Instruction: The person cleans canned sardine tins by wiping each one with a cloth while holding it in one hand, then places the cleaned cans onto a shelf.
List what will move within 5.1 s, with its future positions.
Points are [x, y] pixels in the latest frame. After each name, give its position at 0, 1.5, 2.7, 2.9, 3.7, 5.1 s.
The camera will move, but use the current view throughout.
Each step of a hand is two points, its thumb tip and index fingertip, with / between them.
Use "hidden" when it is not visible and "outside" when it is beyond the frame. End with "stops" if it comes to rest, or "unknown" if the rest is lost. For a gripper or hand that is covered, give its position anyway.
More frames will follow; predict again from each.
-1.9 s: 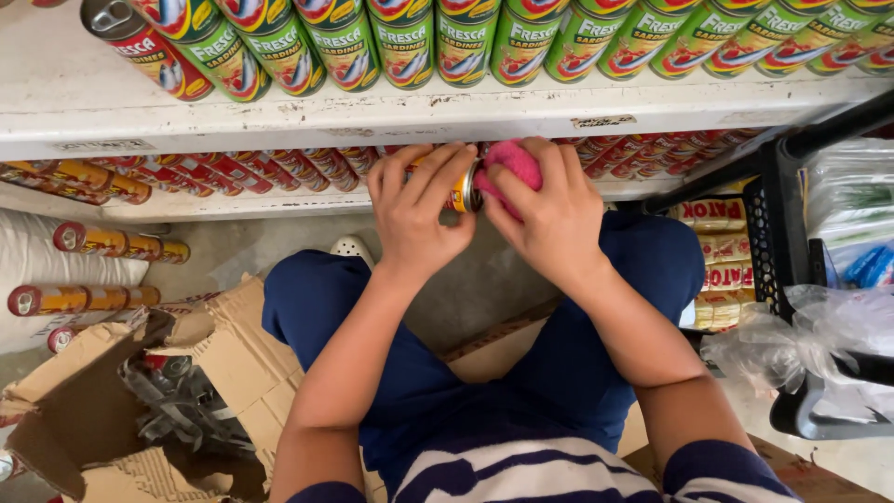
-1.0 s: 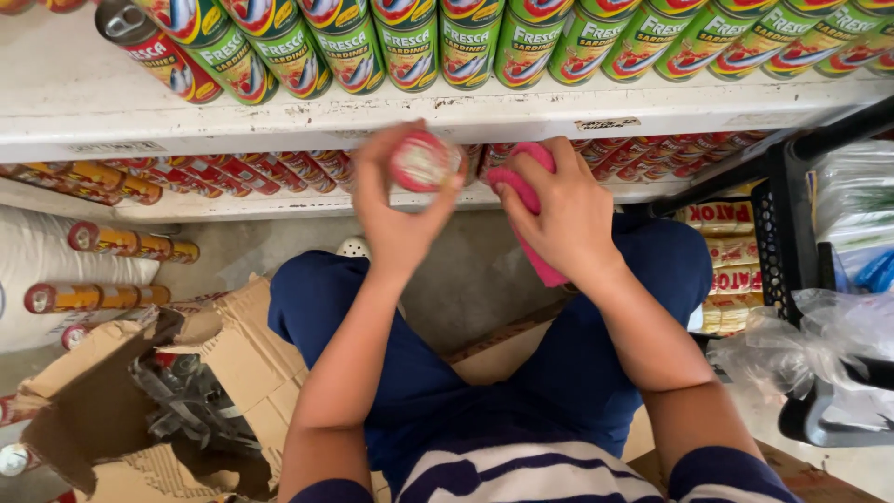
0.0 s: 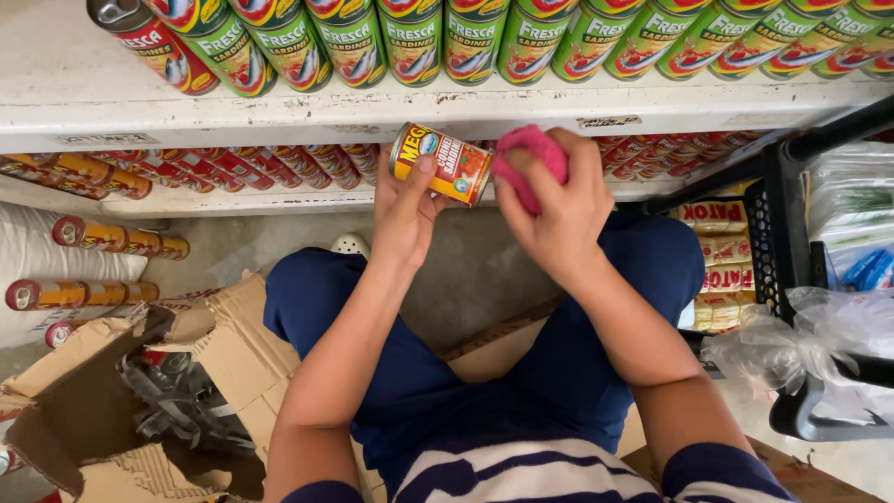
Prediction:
orange Mega sardine can: [440, 165] [442, 168] [407, 153] [411, 156] [395, 153] outside
pink cloth: [528, 161] [539, 145] [481, 194] [493, 180] [509, 182] [299, 197]
left hand: [423, 159]/[419, 137] [409, 155]/[434, 140] [384, 146]/[393, 122] [393, 148]/[394, 122] [401, 158]/[354, 115] outside
right hand: [500, 180]/[510, 157] [519, 157]/[551, 117] [477, 200]/[483, 158] [483, 207]/[470, 169] [504, 213]/[492, 172] [320, 226]/[281, 190]

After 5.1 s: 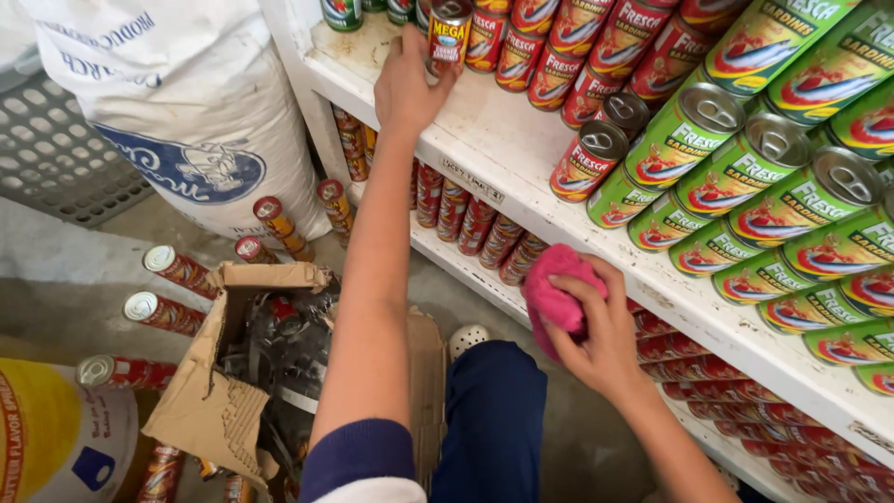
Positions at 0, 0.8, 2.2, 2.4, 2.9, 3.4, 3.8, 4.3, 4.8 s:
orange Mega sardine can: [448, 35] hidden hidden hidden [601, 77] [601, 77] hidden hidden hidden
pink cloth: [559, 291] [610, 372] [711, 410] [737, 399] [872, 430] [768, 420] [774, 408] [789, 397] [793, 384]
green Fresca sardine can: hidden hidden [299, 357] [364, 331] [781, 364] [766, 355] [743, 345] [742, 352] [772, 376]
left hand: [452, 67]/[420, 45] [425, 77]/[408, 66] [298, 362]/[296, 325] [343, 335]/[353, 288] [807, 375]/[779, 328] [778, 383]/[744, 317] [755, 360]/[732, 304] [735, 333]/[750, 323] [796, 413]/[777, 330]
right hand: [549, 317]/[558, 279] [610, 374]/[631, 348] [758, 399]/[762, 372] [789, 394]/[808, 393] [816, 423]/outside [769, 418]/[817, 401] [744, 412]/[805, 401] [774, 397]/[825, 384] [813, 386]/[843, 368]

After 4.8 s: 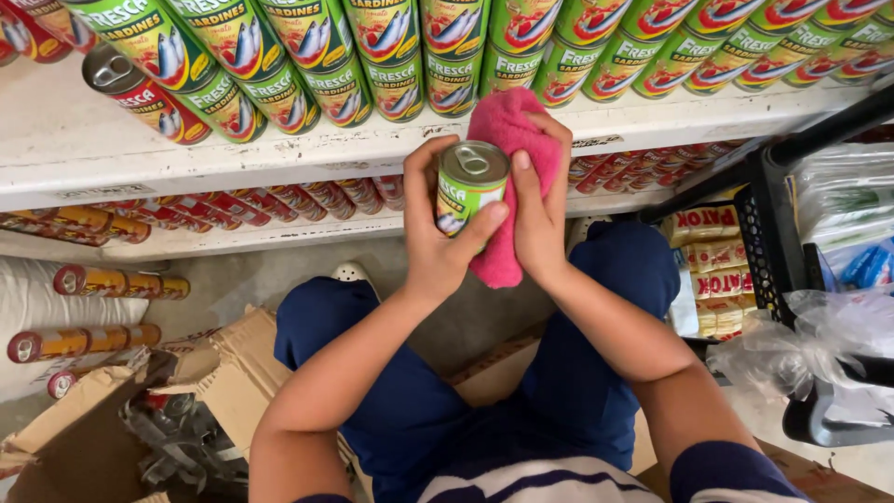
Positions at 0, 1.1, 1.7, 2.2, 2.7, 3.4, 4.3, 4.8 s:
pink cloth: [511, 168] [518, 167] [509, 171] [494, 187] [463, 204] [477, 226] [454, 189] [464, 188]
green Fresca sardine can: [471, 189] [457, 191] [449, 189] [438, 180] [425, 165] [435, 185] [378, 165] [382, 166]
left hand: [499, 207]/[452, 142] [442, 178]/[434, 143] [409, 160]/[434, 131] [427, 157]/[432, 136] [384, 145]/[418, 119] [425, 171]/[433, 137] [352, 140]/[375, 135] [370, 143]/[370, 134]
right hand: [519, 159]/[534, 121] [501, 170]/[529, 126] [493, 177]/[520, 135] [467, 213]/[484, 177] [444, 233]/[455, 201] [480, 172]/[474, 142] [447, 221]/[436, 185] [451, 218]/[440, 180]

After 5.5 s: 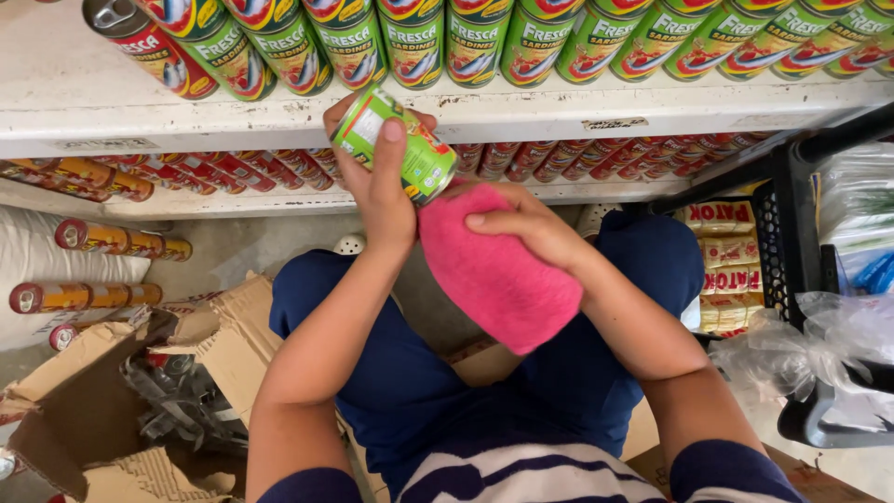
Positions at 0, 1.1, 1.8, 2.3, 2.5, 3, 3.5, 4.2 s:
pink cloth: [496, 268] [540, 173] [546, 267] [583, 206] [536, 161] [526, 152] [520, 172] [579, 229]
green Fresca sardine can: [395, 145] [463, 174] [452, 166] [474, 170] [467, 168] [460, 165] [452, 158] [473, 179]
left hand: [392, 123]/[367, 98] [467, 186]/[497, 136] [451, 164]/[485, 132] [471, 184]/[500, 134] [485, 184]/[498, 127] [475, 182]/[490, 121] [459, 178]/[479, 120] [490, 185]/[478, 138]
right hand: [471, 222]/[442, 199] [517, 207]/[509, 162] [520, 232]/[496, 200] [612, 160]/[583, 121] [520, 198]/[526, 144] [519, 204]/[498, 143] [515, 220]/[494, 160] [579, 184]/[547, 150]

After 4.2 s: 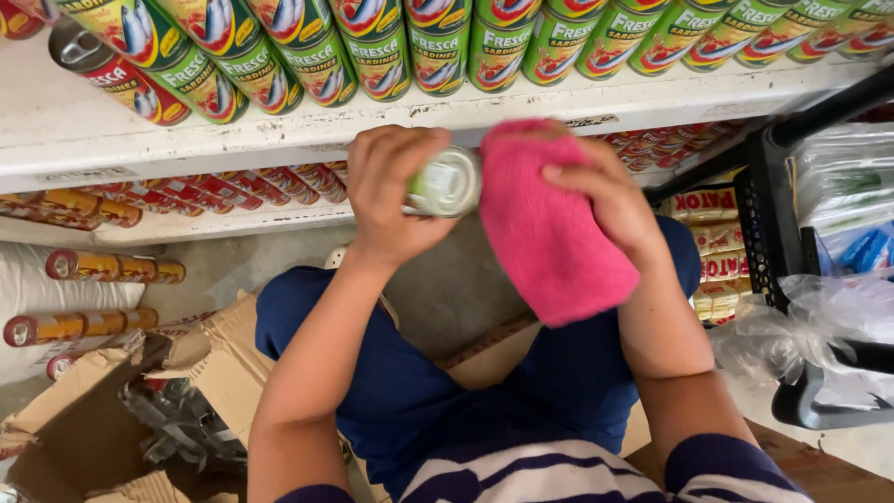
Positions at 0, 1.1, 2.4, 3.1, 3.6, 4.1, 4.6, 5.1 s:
pink cloth: [549, 224] [611, 137] [604, 116] [380, 313] [285, 386] [277, 382] [257, 379] [454, 186]
green Fresca sardine can: [437, 180] outside outside hidden hidden hidden hidden hidden
green Fresca sardine can: hidden hidden hidden hidden hidden hidden [149, 433] [338, 196]
torn cardboard box: [151, 416] [151, 416] [151, 416] [151, 416] outside [178, 449] [183, 395] [183, 395]
left hand: [457, 185]/[437, 140] outside outside [237, 409]/[190, 415] [266, 430]/[217, 415] [238, 368]/[235, 354] [133, 449]/[139, 424] [301, 194]/[321, 148]
right hand: [546, 179]/[513, 147] [585, 141]/[674, 26] [581, 100]/outside [391, 307]/[343, 256] [284, 395]/[216, 401] [273, 390]/[220, 384] [279, 397]/[219, 379] [469, 211]/[485, 189]

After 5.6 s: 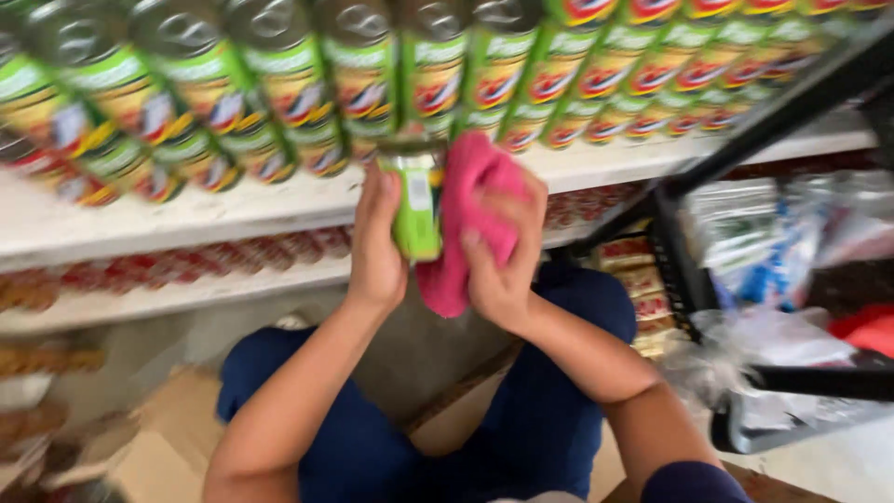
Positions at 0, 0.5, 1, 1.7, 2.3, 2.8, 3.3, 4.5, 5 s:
pink cloth: [472, 217] [447, 198] [454, 189] [469, 187] [459, 205] [445, 215] [452, 233] [468, 167] [446, 219]
green Fresca sardine can: [415, 200] [391, 203] [394, 210] [408, 217] [393, 212] [391, 207] [382, 195] [408, 205] [398, 210]
left hand: [386, 174]/[406, 134] [391, 207]/[382, 167] [350, 201]/[375, 163] [381, 201]/[397, 166] [369, 202]/[363, 165] [377, 200]/[391, 167] [357, 178]/[374, 138] [384, 177]/[407, 163] [357, 180]/[381, 158]
right hand: [467, 232]/[483, 196] [438, 196]/[456, 163] [443, 184]/[453, 154] [454, 187]/[470, 156] [440, 226]/[450, 187] [429, 251]/[433, 231] [435, 260]/[439, 241] [439, 180]/[452, 150] [425, 243]/[433, 228]

